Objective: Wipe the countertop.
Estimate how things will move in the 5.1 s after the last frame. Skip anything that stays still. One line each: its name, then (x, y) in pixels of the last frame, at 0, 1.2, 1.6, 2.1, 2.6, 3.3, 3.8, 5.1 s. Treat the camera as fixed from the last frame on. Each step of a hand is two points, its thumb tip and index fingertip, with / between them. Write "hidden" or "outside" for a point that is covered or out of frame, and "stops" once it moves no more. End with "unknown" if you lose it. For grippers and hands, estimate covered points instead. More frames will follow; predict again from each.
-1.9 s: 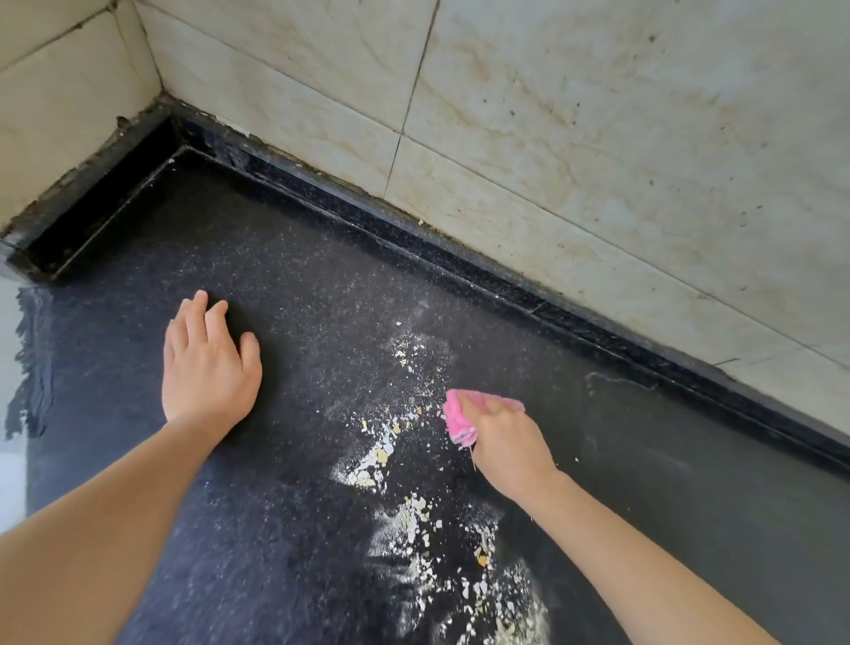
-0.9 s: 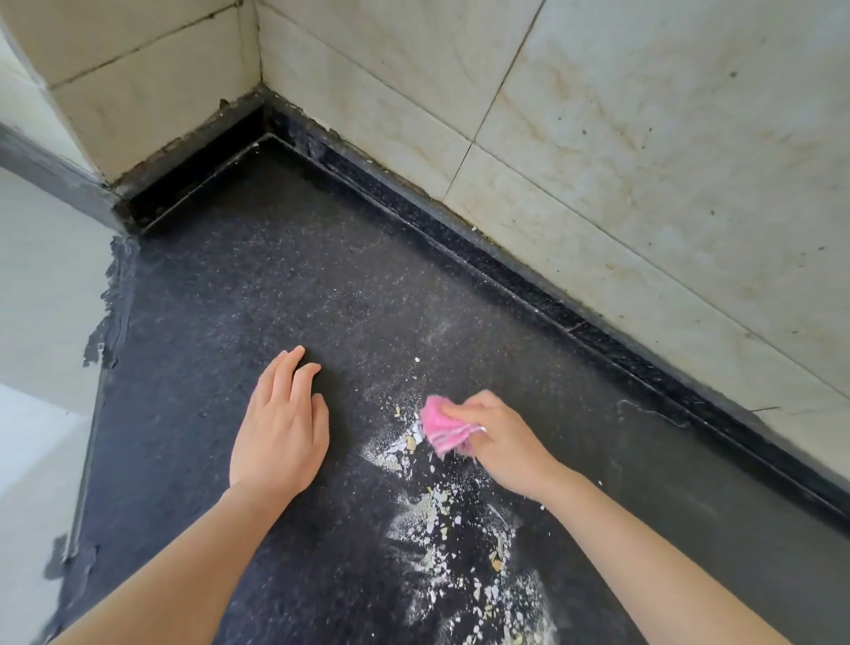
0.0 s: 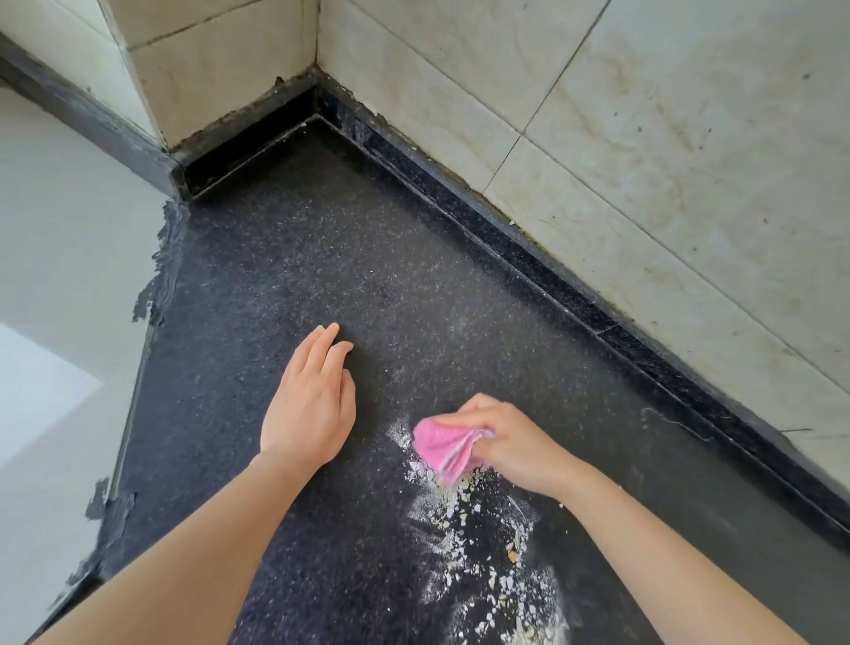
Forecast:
pink rag: (446, 447) (537, 400) (500, 497) (686, 506) (536, 532) (581, 469) (502, 460) (418, 491)
pile of crumbs and powder: (475, 539) (494, 579) (493, 590) (485, 570) (487, 583) (487, 613) stops
left hand: (342, 371)/(342, 346) (358, 558)/(315, 498) (362, 549)/(321, 488) (356, 542)/(317, 484) (360, 546)/(320, 487) (364, 546)/(322, 486) (363, 546)/(321, 488) (350, 554)/(324, 485)
right hand: (451, 440)/(420, 427) (542, 399)/(527, 391) (507, 499)/(487, 462) (697, 508)/(692, 487) (556, 532)/(532, 490) (569, 496)/(589, 469) (524, 486)/(516, 456) (442, 496)/(402, 474)

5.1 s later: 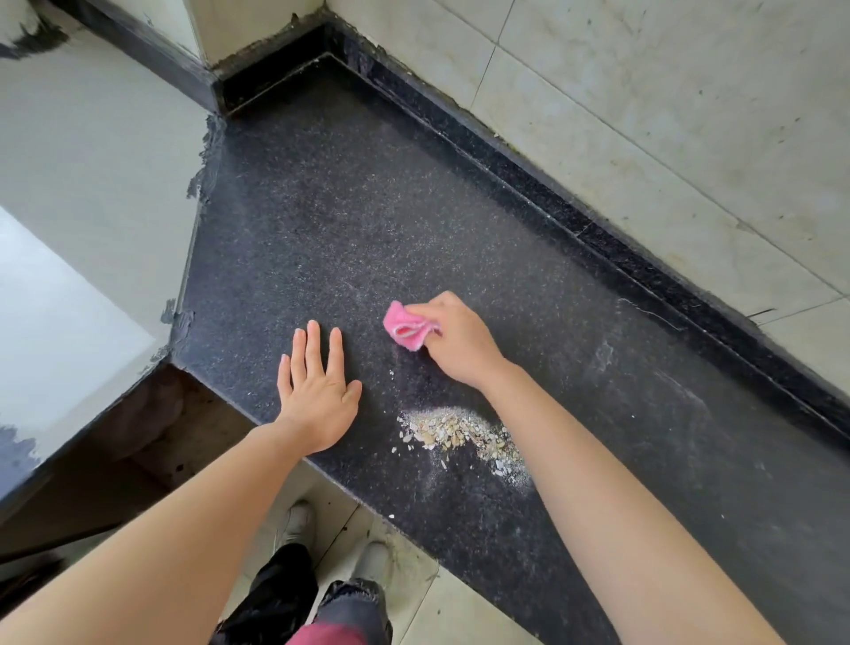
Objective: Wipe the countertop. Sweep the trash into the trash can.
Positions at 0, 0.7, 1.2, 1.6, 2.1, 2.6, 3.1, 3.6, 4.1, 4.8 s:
pink rag: (408, 326) (609, 408) (483, 446) (534, 476) (538, 423) (453, 415) outside hidden hidden outside
pile of crumbs and powder: (462, 436) (462, 436) (441, 443) (442, 450) stops
left hand: (355, 376)/(334, 325) (359, 391)/(334, 343) (361, 392)/(338, 343) (361, 391)/(337, 342) (335, 409)/(330, 356) (327, 496)/(319, 438) outside unknown
right hand: (427, 329)/(395, 313) (617, 410)/(603, 428) (491, 442)/(475, 461) (546, 493)/(521, 481) (552, 429)/(524, 436) (478, 432)/(444, 421) outside unknown

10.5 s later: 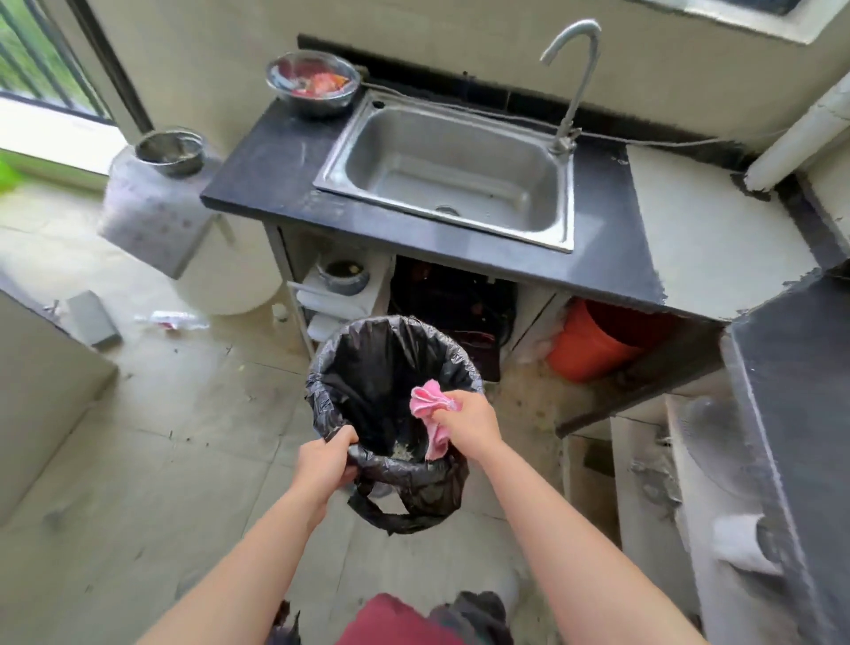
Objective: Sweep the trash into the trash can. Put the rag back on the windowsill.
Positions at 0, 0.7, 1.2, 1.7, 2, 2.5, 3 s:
pink rag: (430, 408) (116, 384) (99, 391) (53, 345) (127, 310) (543, 298) (732, 193)
trash can with black liner: (396, 412) (80, 401) (74, 426) (16, 426) (16, 426) hidden hidden
pile of crumbs and powder: (401, 451) (86, 419) (94, 423) hidden hidden hidden hidden
left hand: (358, 439)/(349, 445) (59, 436)/(66, 444) (57, 466)/(58, 473) (1, 357)/(10, 358) (104, 300)/(119, 313) (529, 289)/(536, 300) (710, 143)/(711, 149)
right hand: (438, 419)/(429, 417) (121, 384)/(118, 384) (102, 392)/(109, 388) (53, 353)/(71, 348) (136, 336)/(145, 319) (525, 291)/(522, 301) (766, 198)/(748, 195)

